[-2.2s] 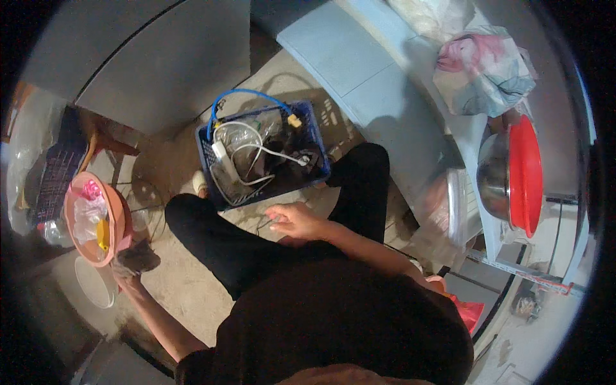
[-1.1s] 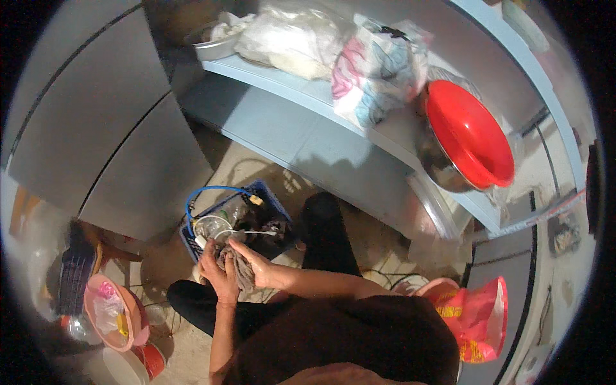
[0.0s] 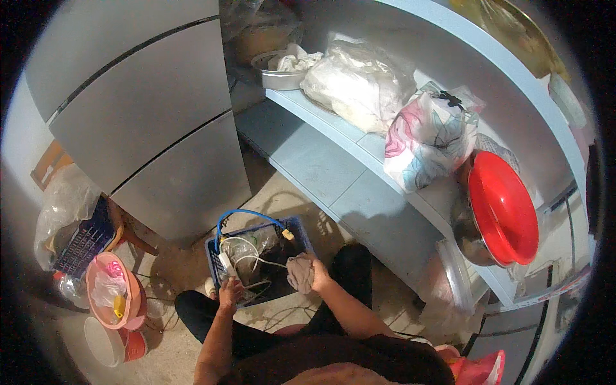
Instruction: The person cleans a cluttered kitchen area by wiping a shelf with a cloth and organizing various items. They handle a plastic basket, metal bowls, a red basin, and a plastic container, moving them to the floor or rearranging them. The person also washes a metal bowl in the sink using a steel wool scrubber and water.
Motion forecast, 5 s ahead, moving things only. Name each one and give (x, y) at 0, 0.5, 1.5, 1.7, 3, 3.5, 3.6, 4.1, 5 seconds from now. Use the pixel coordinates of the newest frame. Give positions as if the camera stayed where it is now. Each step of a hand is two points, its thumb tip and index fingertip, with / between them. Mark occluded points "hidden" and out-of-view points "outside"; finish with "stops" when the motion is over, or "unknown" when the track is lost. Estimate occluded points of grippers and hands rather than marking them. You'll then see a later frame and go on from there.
brown cleaning cloth: (299, 273) (320, 268) (313, 271) (318, 268) (373, 228) (369, 226) (365, 223) (369, 226) (349, 196)
blue plastic basket with cables: (260, 260) (266, 267) (263, 266) (263, 260) (319, 192) (319, 185) (318, 180) (315, 177) (302, 152)
left hand: (231, 278)/(235, 278) (222, 277)/(205, 275) (211, 273)/(212, 273) (206, 263)/(208, 264) (269, 181)/(272, 178) (283, 147)/(281, 145) (280, 143)/(277, 138) (319, 205)/(305, 203) (334, 192)/(344, 178)
right hand: (305, 256)/(294, 258) (327, 253)/(328, 257) (314, 256)/(321, 255) (319, 253)/(324, 252) (385, 212)/(383, 209) (380, 215)/(377, 210) (374, 212)/(375, 207) (382, 215)/(374, 212) (365, 189)/(356, 184)

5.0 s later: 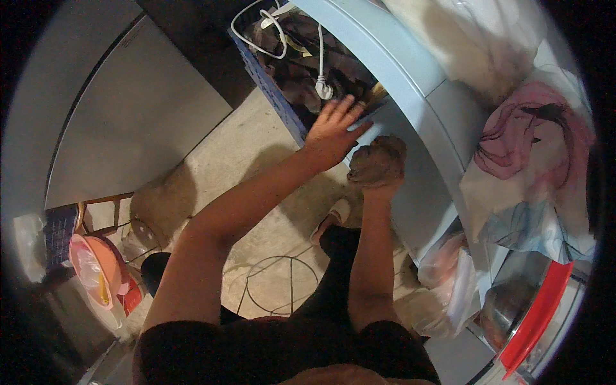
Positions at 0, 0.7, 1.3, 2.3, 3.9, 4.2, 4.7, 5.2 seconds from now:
brown cleaning cloth: (376, 163) (375, 165) (381, 171) (370, 314) (453, 337) (452, 339) (452, 333) (447, 322)
blue plastic basket with cables: (300, 67) (294, 49) (279, 39) stops
large steel bowl: (507, 316) (507, 316) (507, 316) (507, 316) (522, 312) (520, 315) (498, 317) (504, 310)
left hand: (352, 141)/(373, 123) (319, 71)/(343, 68) (277, 74)/(257, 51) (311, 271)/(308, 231) unknown
right hand: (406, 157)/(393, 145) (398, 153)/(388, 143) (408, 160)/(393, 147) (399, 293)/(384, 298) (486, 342)/(494, 322) (485, 343)/(493, 324) (483, 335)/(491, 319) (477, 328)/(481, 312)

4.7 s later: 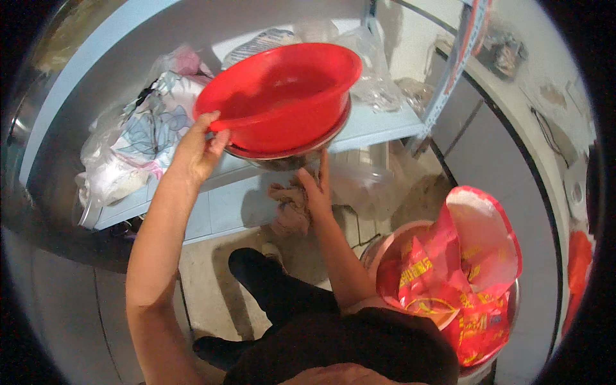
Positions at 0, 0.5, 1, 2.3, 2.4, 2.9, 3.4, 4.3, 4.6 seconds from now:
brown cleaning cloth: (291, 207) (296, 208) (199, 300) (226, 369) (225, 369) (220, 367) (230, 359) (109, 291) (63, 271)
red plastic basin: (279, 94) (269, 105) stops
large steel bowl: (292, 154) (272, 152) stops
left hand: (215, 111)/(215, 113) (231, 185)/(231, 178) (188, 296)/(191, 291) (208, 369)/(220, 360) (208, 367)/(221, 360) (212, 365)/(212, 363) (217, 356)/(228, 346) (113, 314)/(108, 293) (60, 279)/(63, 253)
right hand: (301, 172)/(322, 152) (309, 174)/(315, 164) (206, 293)/(199, 278) (290, 353)/(293, 346) (287, 352)/(295, 347) (299, 347)/(303, 345) (277, 339)/(277, 332) (98, 291)/(105, 290) (66, 245)/(56, 265)

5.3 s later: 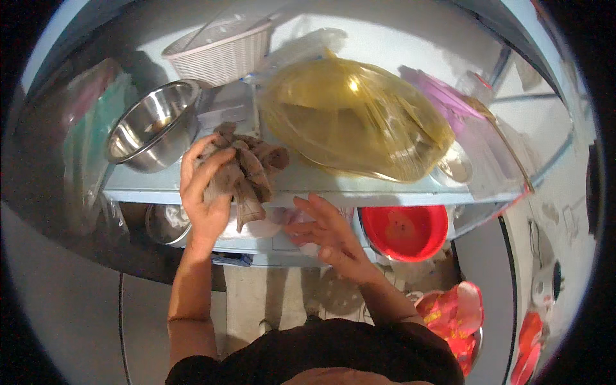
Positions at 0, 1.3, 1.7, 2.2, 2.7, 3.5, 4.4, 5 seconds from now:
brown cleaning cloth: (245, 170) (278, 172) (251, 183) (269, 185) (258, 168) stops
small shiny steel bowl: (154, 125) (154, 125) (154, 125) (154, 125) (154, 125) (156, 131) (311, 312) (380, 353)
left hand: (229, 178)/(234, 152) (274, 177)/(271, 157) (249, 182)/(252, 162) (266, 194)/(270, 175) (159, 182)/(161, 158) (130, 178)/(128, 166) (231, 310)/(253, 289) (361, 299)/(363, 290)
right hand: (324, 251)/(314, 196) (329, 313)/(328, 297) (358, 323)/(361, 309) (313, 313)/(316, 299) (296, 306)/(299, 291) (291, 313)/(293, 298) (334, 368)/(334, 338) outside/(374, 377)

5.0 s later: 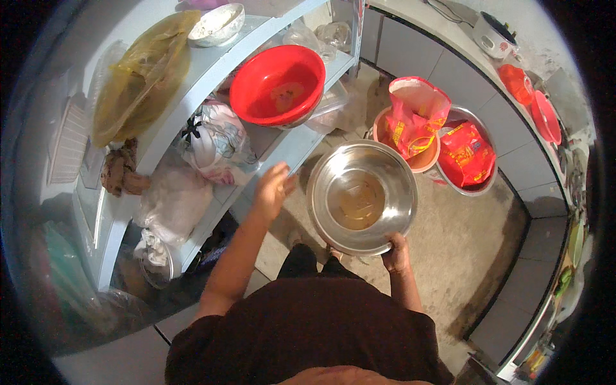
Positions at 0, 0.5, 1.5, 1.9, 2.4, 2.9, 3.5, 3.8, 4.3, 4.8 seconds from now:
red plastic basin: (277, 85) (278, 83) (247, 75) (239, 79) (245, 79) (247, 80) (248, 80) (245, 79) (247, 74) (219, 94)
small shiny steel bowl: (362, 198) (382, 196) (328, 105) (285, 90) (285, 97) (286, 100) (283, 97) (284, 86) (344, 92) (354, 81)
left hand: (282, 173)/(285, 165) (261, 113)/(264, 115) (211, 105)/(214, 106) (205, 103)/(212, 100) (209, 108)/(214, 104) (207, 110)/(212, 105) (210, 109)/(212, 105) (208, 108)/(212, 103) (215, 106)/(221, 105) (225, 105)/(237, 100)
right hand: (389, 236)/(384, 224) (394, 235)/(402, 223) (349, 128)/(358, 120) (306, 99)/(315, 95) (295, 104)/(304, 109) (297, 108)/(312, 113) (291, 105)/(296, 113) (301, 101)/(305, 103) (371, 153)/(374, 144) (388, 164)/(397, 148)

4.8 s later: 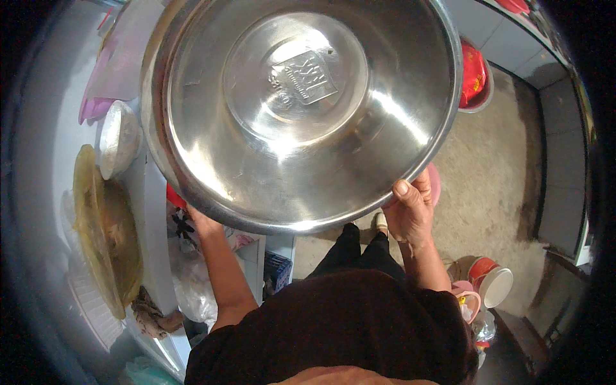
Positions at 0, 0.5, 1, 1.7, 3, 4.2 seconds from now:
red plastic basin: (175, 197) (193, 152) (199, 152) (211, 142) (226, 149) (390, 236)
large steel bowl: (237, 133) (237, 133) (237, 133) (248, 127) (344, 156) (413, 199)
small shiny steel bowl: (299, 96) (303, 87) (239, 126) (253, 125) (346, 152) (412, 193)
left hand: (193, 185)/(201, 172) (187, 194)/(193, 184) (188, 197)/(193, 187) (198, 197)/(196, 191) (223, 211)/(214, 202) (380, 213)/(381, 210)
right hand: (400, 187)/(401, 155) (355, 124)/(355, 119) (258, 130)/(266, 130) (260, 138)/(272, 128) (392, 189)/(396, 174) (441, 231)/(444, 217)

